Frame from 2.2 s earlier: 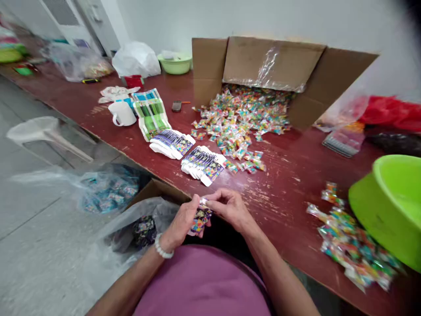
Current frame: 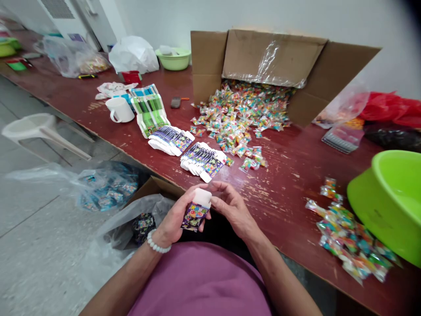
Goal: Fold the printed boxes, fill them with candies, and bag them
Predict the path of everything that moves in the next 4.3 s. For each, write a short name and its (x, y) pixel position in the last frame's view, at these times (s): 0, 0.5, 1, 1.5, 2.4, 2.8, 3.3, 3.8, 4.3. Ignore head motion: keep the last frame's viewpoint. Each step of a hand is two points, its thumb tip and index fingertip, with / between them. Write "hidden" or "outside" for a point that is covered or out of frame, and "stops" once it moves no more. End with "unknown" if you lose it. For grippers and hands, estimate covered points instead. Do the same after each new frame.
purple printed candy box: hidden hidden hidden (212, 168) (213, 177) (198, 189) (201, 196) (196, 218) (197, 210)
colorful candy in clear wrapper: (229, 162) (229, 162) (229, 162) (229, 162) (235, 176) (238, 174) (235, 172) stops
left hand: (197, 192)/(208, 189) (196, 190)/(210, 191) (197, 191)/(212, 192) (157, 196)/(159, 192) (204, 183)/(204, 170) (205, 187)/(204, 182) (206, 211)/(214, 191) (209, 222)/(212, 217) (213, 215)/(211, 217)
right hand: (212, 198)/(210, 189) (206, 204)/(202, 209) (203, 204)/(203, 208) (218, 170)/(219, 164) (226, 179)/(228, 181) (229, 182)/(232, 168) (207, 201)/(205, 194) (208, 204)/(209, 208) (205, 201)/(209, 194)

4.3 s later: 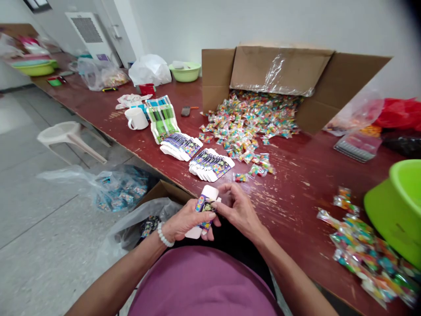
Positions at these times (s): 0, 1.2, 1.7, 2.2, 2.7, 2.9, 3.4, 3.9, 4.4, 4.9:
purple printed candy box: (205, 212) (208, 216) (205, 219) (207, 217) (206, 221) (202, 226) (183, 212) (204, 216) stops
colorful candy in clear wrapper: (241, 177) (241, 177) (241, 177) (241, 177) (241, 177) (236, 180) (213, 190) hidden hidden hidden
left hand: (220, 217)/(218, 220) (210, 202)/(207, 198) (205, 194)/(217, 198) (205, 192)/(219, 205) (214, 208)/(215, 199) (208, 220)/(209, 212) (188, 216)/(187, 210) (210, 214)/(214, 202) (211, 201)/(216, 203) (206, 195)/(213, 199)
right hand: (213, 204)/(217, 198) (213, 200)/(214, 194) (212, 202)/(212, 204) (211, 199)/(212, 201) (223, 190)/(218, 187) (237, 180)/(232, 170) (217, 186)/(217, 185) unknown

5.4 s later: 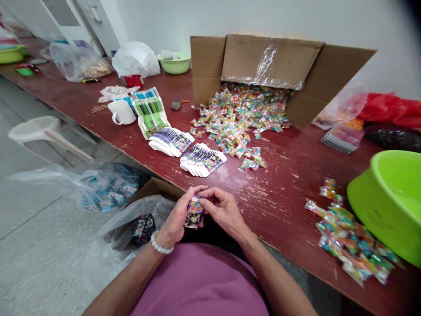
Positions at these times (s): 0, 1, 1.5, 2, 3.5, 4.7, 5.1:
purple printed candy box: (194, 212) (155, 214) hidden hidden hidden hidden hidden
purple printed candy box: hidden hidden hidden (211, 163) (219, 171) (196, 162) (207, 184)
left hand: (194, 188)/(207, 189) (159, 202)/(159, 198) (160, 200)/(161, 193) (204, 172)/(206, 158) (217, 161)/(226, 170) (193, 153)/(204, 162) (205, 175)/(214, 183)
right hand: (199, 199)/(199, 200) (190, 191)/(198, 164) (213, 164)/(224, 155) (221, 163)/(225, 159) (226, 158)/(226, 158) (229, 171)/(232, 170) (211, 177)/(217, 156)

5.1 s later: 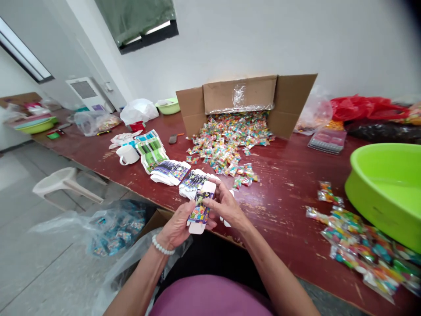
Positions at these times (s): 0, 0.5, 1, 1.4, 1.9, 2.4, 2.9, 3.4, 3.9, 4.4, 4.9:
purple printed candy box: (201, 208) (199, 212) (203, 219) (199, 228) (196, 231) (198, 232) (201, 236) (194, 219) (202, 229) (205, 230) (200, 230)
colorful candy in clear wrapper: (237, 183) (237, 183) (237, 183) (237, 183) (237, 183) (237, 183) (240, 183) (242, 183) (212, 214) (214, 213) hidden
left hand: (196, 200)/(207, 206) (202, 214)/(204, 204) (202, 215)/(197, 203) (202, 214)/(200, 211) (195, 206)/(210, 210) (195, 208)/(212, 219) (205, 223)/(208, 216) (192, 212)/(191, 207) (204, 234)/(205, 219) (211, 232)/(214, 219) (198, 209)/(211, 216)
right hand: (203, 201)/(207, 180) (202, 207)/(207, 193) (205, 206)/(206, 201) (203, 209)/(207, 204) (203, 214)/(203, 219) (200, 211)/(203, 216) (229, 189)/(224, 182) (238, 184)/(240, 183) (208, 212)/(211, 206) (212, 205)/(211, 194) (210, 205)/(212, 196)

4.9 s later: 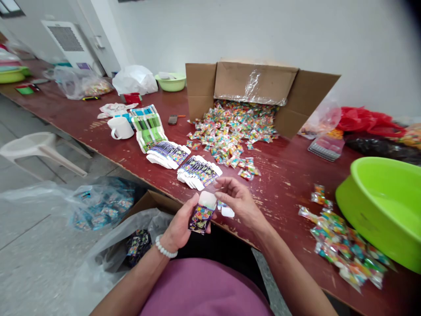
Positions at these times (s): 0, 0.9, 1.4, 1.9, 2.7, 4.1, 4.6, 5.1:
purple printed candy box: (226, 203) (226, 203) (226, 203) (222, 201) (201, 223) (205, 212) (204, 225) (200, 229)
left hand: (201, 196)/(213, 205) (199, 193)/(212, 198) (197, 198)/(205, 196) (163, 215)/(163, 218) (210, 248)/(211, 234) (207, 214)/(199, 196) (206, 212)/(200, 203) (198, 198)/(212, 202)
right hand: (216, 194)/(217, 185) (202, 203)/(203, 203) (193, 223)/(194, 206) (218, 228)/(216, 210) (207, 217)/(204, 212) (211, 205)/(212, 195) (208, 206)/(209, 204) (205, 211)/(208, 214)

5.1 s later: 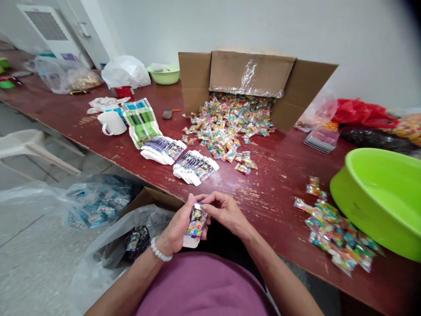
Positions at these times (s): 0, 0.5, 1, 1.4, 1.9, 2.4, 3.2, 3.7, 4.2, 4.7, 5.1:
purple printed candy box: (195, 225) (196, 221) (195, 218) (166, 244) (176, 215) (198, 216) (198, 221) (195, 221) (196, 220) (189, 220) (135, 240)
colorful candy in clear wrapper: (243, 169) (243, 169) (241, 171) (239, 173) (234, 176) (202, 204) hidden hidden hidden hidden hidden
left hand: (194, 193)/(209, 197) (194, 193)/(210, 196) (200, 203)/(200, 197) (169, 244)/(172, 233) (182, 212)/(184, 206) (202, 220)/(205, 214) (200, 199)/(210, 209) (194, 196)/(205, 205) (191, 192)/(207, 200) (191, 197)/(198, 197) (130, 220)/(134, 221)
right hand: (201, 206)/(204, 209) (201, 202)/(205, 208) (230, 180)/(228, 174) (240, 176)/(238, 177) (236, 177)/(232, 177) (209, 200)/(207, 196) (204, 201)/(205, 193) (201, 202)/(198, 202) (197, 204)/(199, 205) (192, 216)/(193, 206) (208, 170)/(215, 164)

